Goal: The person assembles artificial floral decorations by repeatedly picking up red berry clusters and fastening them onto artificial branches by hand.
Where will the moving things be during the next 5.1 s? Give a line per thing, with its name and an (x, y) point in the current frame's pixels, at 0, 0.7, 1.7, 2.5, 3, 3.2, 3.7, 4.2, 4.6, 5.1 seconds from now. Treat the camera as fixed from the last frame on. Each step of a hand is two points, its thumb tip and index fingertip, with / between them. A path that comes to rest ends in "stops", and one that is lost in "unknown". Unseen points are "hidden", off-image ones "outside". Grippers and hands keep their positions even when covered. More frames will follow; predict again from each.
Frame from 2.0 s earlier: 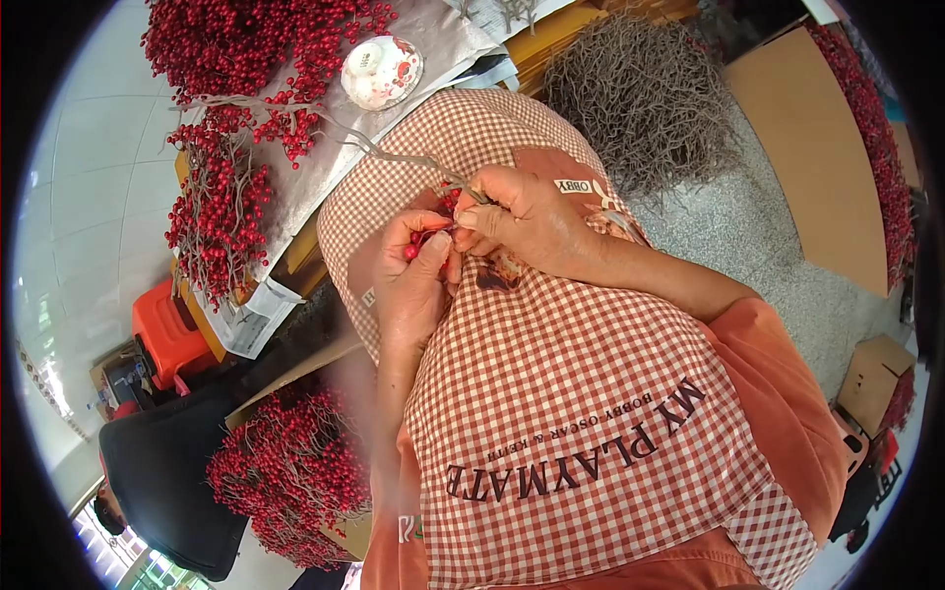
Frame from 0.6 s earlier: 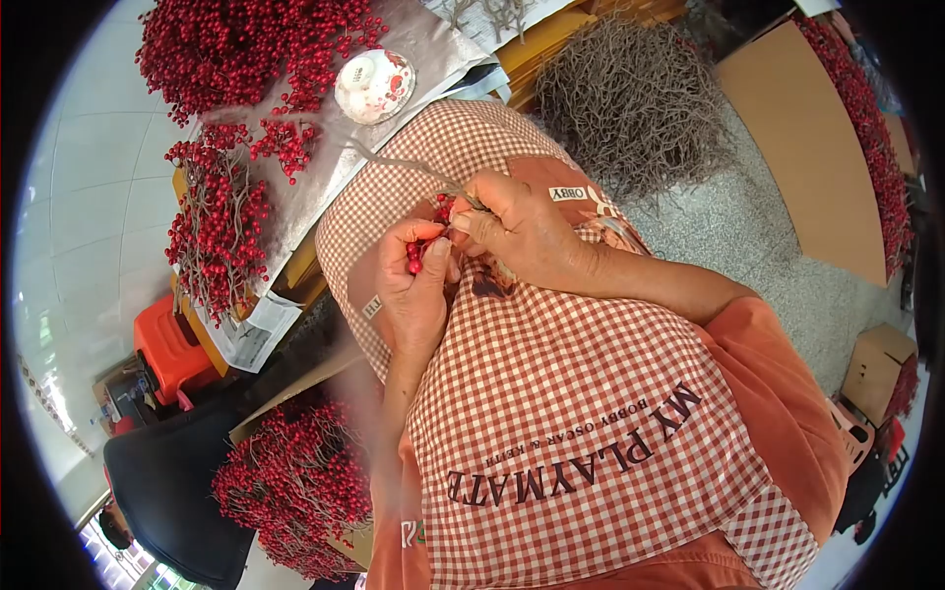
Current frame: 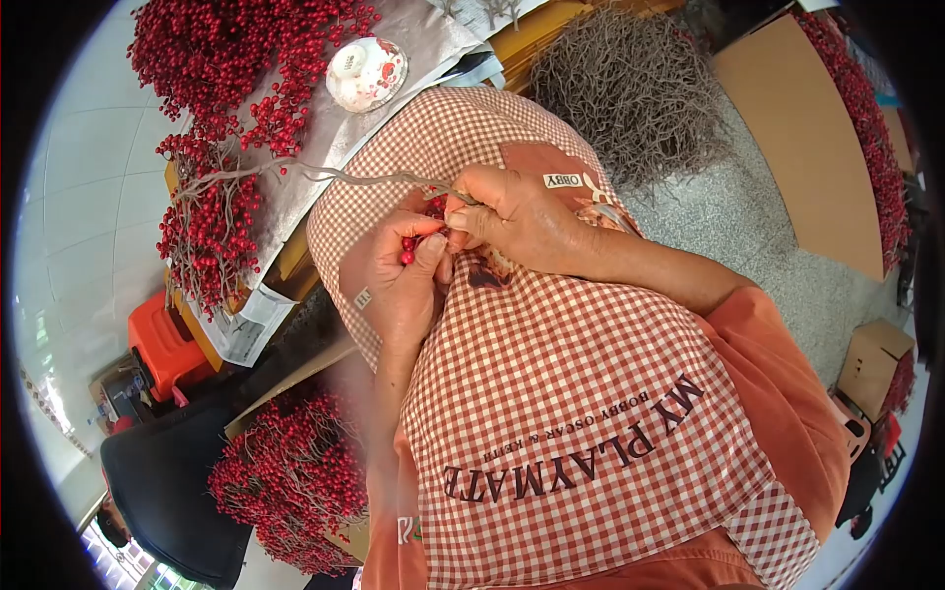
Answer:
gray artificial branch: (354, 178) (338, 162) (425, 193) (449, 165) (435, 167) (448, 166) (452, 134) (367, 179) (414, 180) (441, 64)
red berry cluster: (412, 248) (420, 215) (448, 153) (492, 245) hidden hidden hidden hidden hidden (539, 167)
red berry cluster: hidden hidden hidden hidden hidden hidden (430, 212) (409, 232) (381, 231) (320, 66)
left hand: (435, 236)/(434, 224) (423, 229)/(391, 186) (411, 201)/(403, 163) (433, 244)/(427, 230) (420, 202)/(397, 190) (440, 196)/(424, 184) (419, 221)/(416, 208) (406, 226)/(390, 207) (397, 213)/(383, 202) (313, 71)/(320, 63)
right hand: (453, 216)/(459, 219) (454, 193)/(451, 199) (461, 212)/(459, 193) (475, 230)/(464, 224) (459, 176)/(454, 159) (455, 160)/(453, 159) (495, 174)/(502, 174) (453, 225)/(448, 213) (437, 200)/(435, 192) (516, 117)/(506, 119)

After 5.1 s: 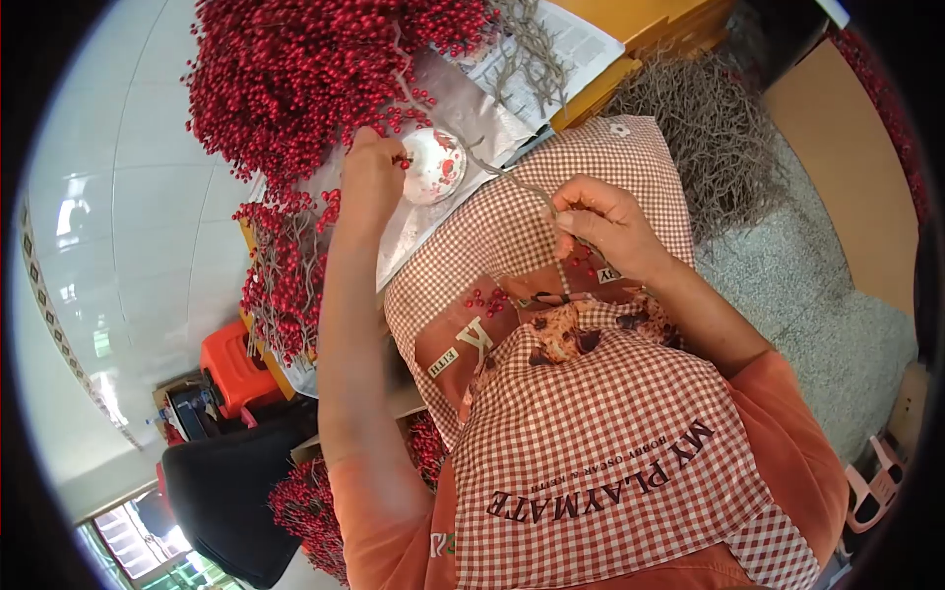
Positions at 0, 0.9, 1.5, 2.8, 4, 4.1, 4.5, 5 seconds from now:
gray artificial branch: (499, 173) (441, 256) (426, 285) (443, 286) (490, 236) (506, 224) (543, 224) (482, 254)
red berry cluster: (582, 258) (532, 322) hidden hidden hidden hidden hidden hidden
red berry cluster: (400, 159) (461, 316) (464, 321) (478, 324) hidden hidden hidden hidden
left hand: (395, 163)/(400, 156) (486, 307)/(477, 296) (496, 309)/(489, 301) (500, 308)/(495, 300) (521, 266)/(517, 253) (497, 285)/(498, 265) (484, 300)/(480, 281) (489, 288)/(492, 272)
right hand: (562, 217)/(555, 217) (516, 298)/(509, 292) (514, 305)/(515, 302) (515, 302)/(521, 303) (494, 250)/(506, 228) (530, 215)/(535, 206) (547, 237)/(560, 234) (502, 273)/(505, 275)

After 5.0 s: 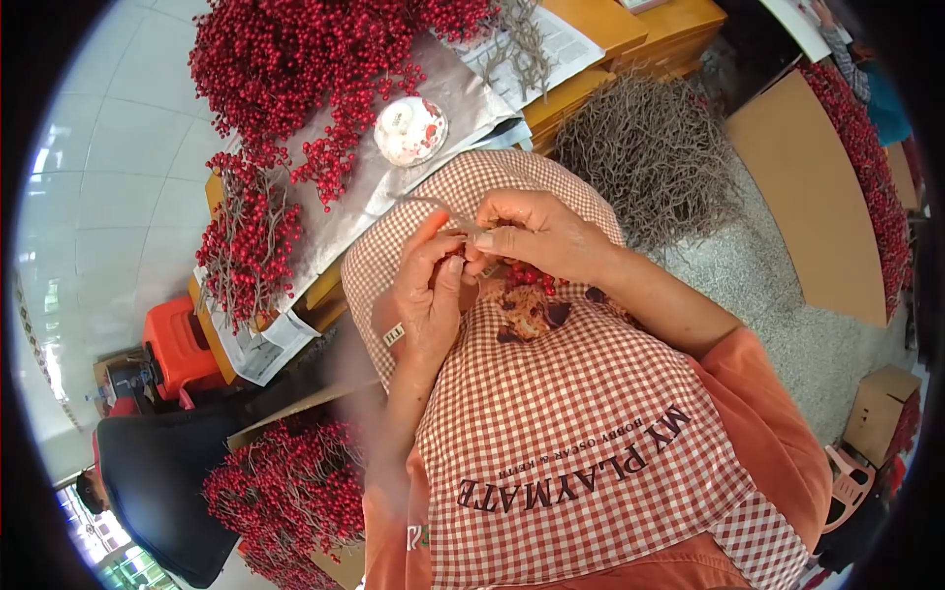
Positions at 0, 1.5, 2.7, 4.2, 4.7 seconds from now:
gray artificial branch: (461, 221) (512, 147) (452, 238) (463, 259) (459, 251)
red berry cluster: (450, 261) (377, 132) (449, 294) hidden hidden
left hand: (461, 260)/(466, 243) (371, 146)/(372, 141) (450, 275)/(456, 271) (426, 263)/(422, 230) (437, 248)/(432, 238)
right hand: (480, 242)/(481, 246) (529, 186)/(530, 199) (477, 266)/(485, 274) (483, 269)/(493, 266) (483, 260)/(472, 240)

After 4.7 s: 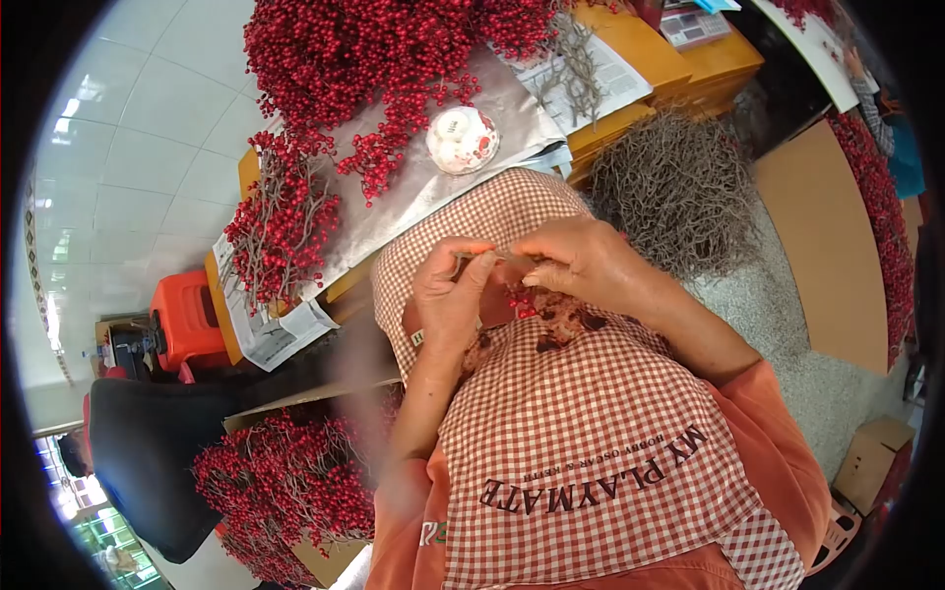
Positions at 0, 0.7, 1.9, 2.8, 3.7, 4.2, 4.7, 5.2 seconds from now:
gray artificial branch: (509, 260) (617, 212) (515, 309) (540, 265) (539, 269) (520, 289) (525, 299) (534, 273)
red berry cluster: hidden hidden (488, 298) (409, 189) (415, 199) (459, 274) (467, 281) (478, 283)
left hand: (487, 253)/(483, 244) (367, 215)/(361, 209) (485, 303)/(493, 272) (428, 186)/(429, 179) (437, 196)/(436, 187) (481, 269)/(476, 261) (496, 277)/(492, 268) (508, 273)/(501, 270)
right hand: (533, 270)/(524, 250) (616, 196)/(610, 194) (512, 299)/(507, 295) (547, 254)/(542, 252) (548, 257)/(540, 247) (522, 271)/(516, 261) (525, 273)/(531, 271) (524, 272)/(531, 271)

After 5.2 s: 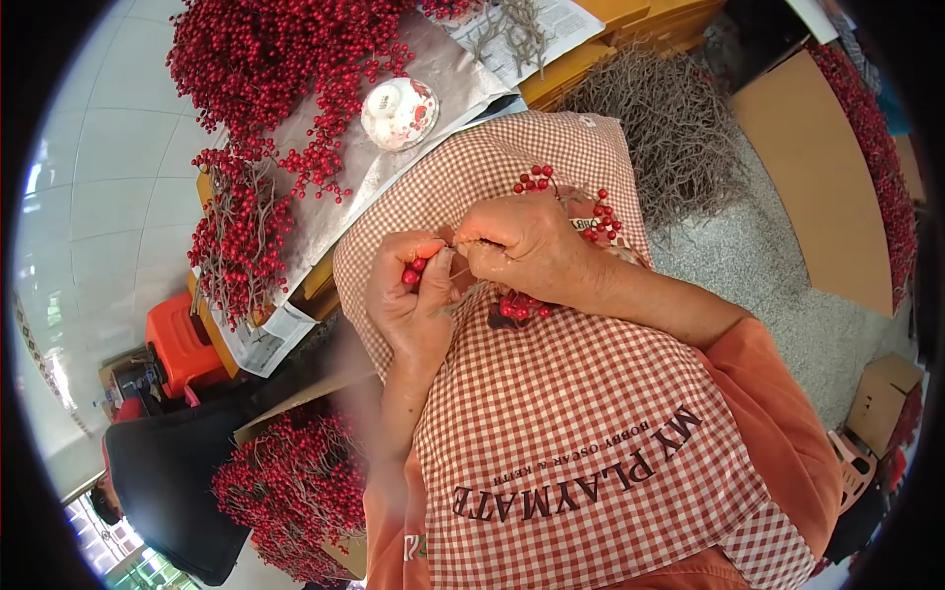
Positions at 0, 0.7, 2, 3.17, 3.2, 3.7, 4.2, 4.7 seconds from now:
gray artificial branch: (480, 248) (438, 143) hidden hidden hidden hidden hidden hidden
bunch of red berry clusters: (320, 156) (320, 156) (328, 108) (460, 258) (448, 255) stops
red berry cluster: hidden hidden hidden hidden hidden hidden (374, 54) (265, 122)
left hand: (449, 253)/(440, 250) (456, 197)/(437, 173) (327, 176)/(299, 152) (408, 274)/(407, 220) (412, 270)/(410, 223) (305, 129)/(278, 130) (379, 66)/(360, 59) (273, 128)/(271, 120)
right hand: (468, 249)/(477, 245) (382, 65)/(368, 76) (524, 160)/(520, 154) (562, 161)/(556, 156) (559, 156)/(553, 151) (595, 153)/(591, 149) (564, 150)/(561, 148) (573, 130)/(569, 131)

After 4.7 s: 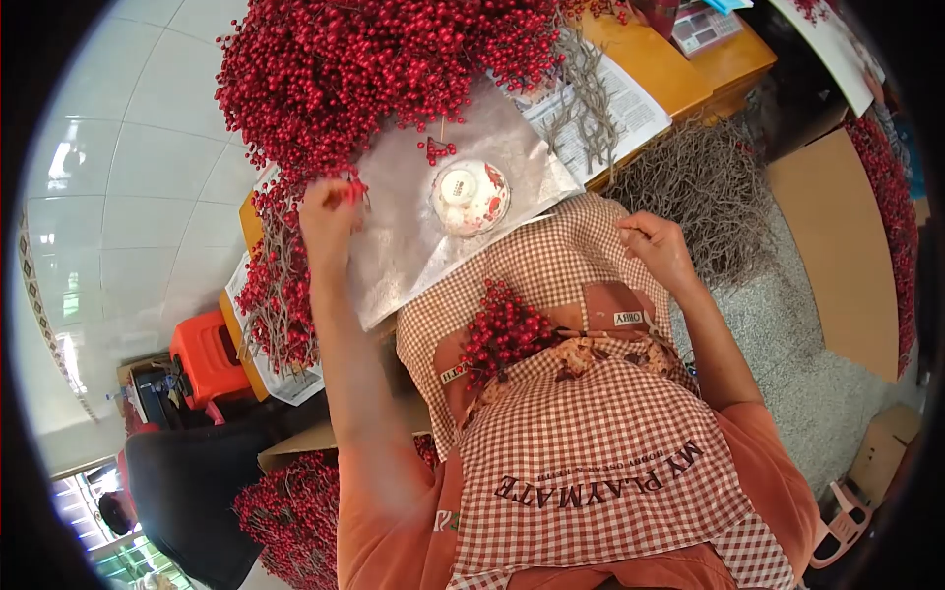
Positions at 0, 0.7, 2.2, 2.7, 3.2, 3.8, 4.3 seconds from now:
gray artificial branch: hidden (613, 116) (423, 324) (452, 302) (493, 231) (537, 175) (552, 171)
red berry cluster: (436, 149) (436, 149) (496, 341) (470, 327) (510, 323) (428, 193) (417, 208)
left hand: (356, 198)/(354, 191) (416, 142)/(410, 125) (485, 324)/(492, 302) (481, 323)/(475, 312) (522, 329)/(521, 309) (439, 199)/(440, 188) (430, 208)/(435, 203)
right hand: (623, 231)/(619, 230) (627, 139)/(641, 133) (539, 320)/(521, 303) (530, 320)/(532, 322) (539, 314)/(532, 316) (571, 280)/(563, 281) (582, 274)/(575, 277)

